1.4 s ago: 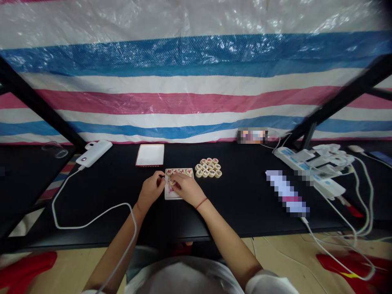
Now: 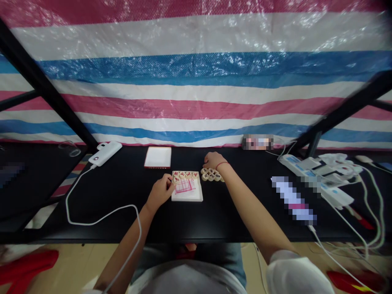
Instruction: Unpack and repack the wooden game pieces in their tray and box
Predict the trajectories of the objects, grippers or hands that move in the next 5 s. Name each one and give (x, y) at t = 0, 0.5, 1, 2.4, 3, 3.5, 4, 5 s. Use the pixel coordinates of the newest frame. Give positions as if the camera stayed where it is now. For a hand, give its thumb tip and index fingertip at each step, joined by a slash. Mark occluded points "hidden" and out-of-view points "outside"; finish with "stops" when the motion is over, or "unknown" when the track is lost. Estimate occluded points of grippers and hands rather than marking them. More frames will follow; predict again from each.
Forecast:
round wooden chess piece: (206, 164) (186, 173) (184, 173) (181, 181) stops
round wooden chess piece: (215, 165) (215, 165) (215, 165) (215, 165) (213, 164) (204, 162) (205, 168) (189, 179)
left hand: (172, 184)/(173, 181) (179, 180)/(180, 169) (178, 180)/(180, 176) (177, 183)/(179, 182) (177, 183)/(180, 178) (179, 176)/(181, 169) (189, 179)/(191, 177) (186, 183)/(188, 171)
right hand: (206, 168)/(205, 164) (188, 171)/(187, 170) (188, 173)/(187, 168) (185, 184)/(183, 182) (211, 166)/(213, 165) (201, 163)/(202, 160) (204, 167)/(204, 164) (192, 184)/(185, 182)

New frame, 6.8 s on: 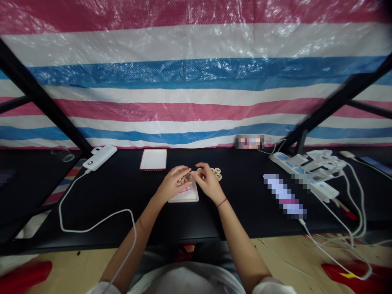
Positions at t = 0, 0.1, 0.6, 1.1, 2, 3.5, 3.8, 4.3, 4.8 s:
round wooden chess piece: (194, 172) (195, 172) (209, 172) (195, 180) (191, 179) stops
round wooden chess piece: (200, 172) (200, 172) (200, 172) (200, 172) (198, 170) (185, 188) (173, 189) stops
left hand: (190, 182)/(192, 171) (191, 180)/(195, 174) (192, 187)/(193, 188) (188, 184)/(190, 179) (180, 198)/(178, 200) (171, 191)/(175, 191) (165, 187)/(170, 185) stops
right hand: (194, 173)/(196, 167) (191, 177)/(193, 171) (205, 171)/(207, 168) (197, 183)/(193, 179) (197, 172)/(195, 169) (186, 191)/(181, 187) (175, 192)/(173, 192) (185, 185)/(183, 182) (202, 179)/(196, 176)

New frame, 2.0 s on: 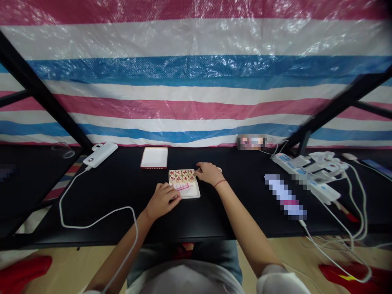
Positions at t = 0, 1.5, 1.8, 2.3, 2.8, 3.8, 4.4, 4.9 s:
round wooden chess piece: (198, 169) (186, 187) (173, 187) (172, 186) (172, 186) hidden hidden hidden
round wooden chess piece: (202, 177) (202, 177) (202, 177) (202, 177) (201, 176) (184, 190) (174, 193) (171, 196)
left hand: (180, 197)/(178, 199) (172, 190)/(175, 189) (165, 185)/(170, 183) (166, 185)/(171, 184) (166, 185)/(171, 184) (171, 196)/(174, 196) stops
right hand: (197, 171)/(196, 167) (186, 190)/(181, 186) (175, 191)/(174, 190) (185, 183)/(183, 180) (203, 178)/(196, 175) (183, 191)/(184, 186) (175, 196)/(177, 190) (174, 196)/(171, 195)

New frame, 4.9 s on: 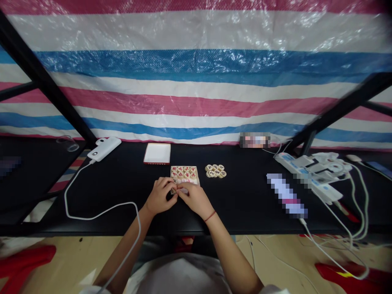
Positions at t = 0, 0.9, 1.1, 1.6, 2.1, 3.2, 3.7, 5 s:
round wooden chess piece: (209, 167) (207, 166) (190, 171) (207, 168) (203, 171) (181, 181) (183, 184) (180, 181)
left hand: (175, 193)/(176, 191) (176, 184)/(180, 182) (183, 176)/(188, 167) (183, 179)/(186, 178) (182, 185)/(184, 183) (173, 176)/(177, 177) stops
right hand: (177, 191)/(174, 190) (205, 166)/(203, 164) (191, 172)/(191, 168) (205, 169)/(204, 167) (203, 172)/(202, 169) (181, 185)/(178, 179) (185, 187)/(178, 181) (211, 168)/(212, 164)

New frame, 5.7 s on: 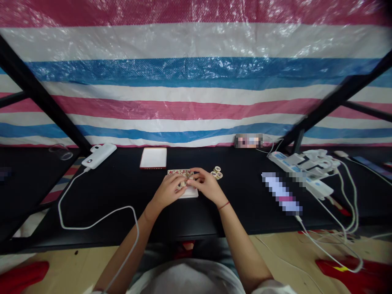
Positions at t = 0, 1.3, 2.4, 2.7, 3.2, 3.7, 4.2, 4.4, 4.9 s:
round wooden chess piece: (217, 169) (217, 169) (216, 168) (201, 167) (200, 177) (205, 181) (193, 184) stops
left hand: (186, 186)/(188, 183) (177, 180)/(177, 182) (181, 182)/(181, 179) (189, 179)/(190, 169) (191, 185)/(195, 182) (194, 188)/(192, 189) (181, 189)/(183, 179) (184, 197)/(185, 178) (183, 194)/(184, 176)
right hand: (188, 182)/(189, 171) (205, 176)/(202, 173) (214, 167)/(217, 167) (200, 167)/(200, 164) (198, 179)/(196, 175) (202, 183)/(203, 178) (194, 188)/(191, 186) (194, 186)/(192, 182) (209, 178)/(202, 175)

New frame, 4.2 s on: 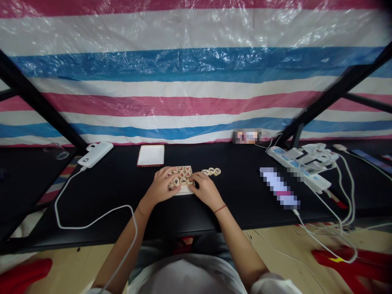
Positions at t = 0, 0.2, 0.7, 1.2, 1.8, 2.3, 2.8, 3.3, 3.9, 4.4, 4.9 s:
round wooden chess piece: (205, 172) (205, 172) (203, 172) (183, 185) (185, 186) (184, 186) (180, 189) (177, 190) hidden hidden hidden
round wooden chess piece: (211, 171) (211, 171) (211, 171) (211, 171) (211, 171) (211, 171) (211, 171) (211, 171) (210, 171) (188, 182) (195, 181)
left hand: (178, 187)/(180, 176) (181, 195)/(182, 176) (180, 191)/(181, 174) (180, 190)/(182, 183) (177, 192)/(179, 191) (177, 192)/(177, 194) (176, 193)/(175, 190) (174, 193)/(175, 192) (175, 191)/(179, 184) (184, 186)/(187, 180) (184, 192)/(185, 192)
right hand: (191, 184)/(188, 183) (191, 183)/(189, 179) (207, 175)/(200, 172) (179, 189)/(179, 184) (183, 187)/(184, 184) (182, 191)/(182, 187) (182, 192)/(176, 187) (181, 190)/(179, 193) (210, 174)/(208, 167) (185, 186)/(185, 180) (193, 183)/(193, 178)

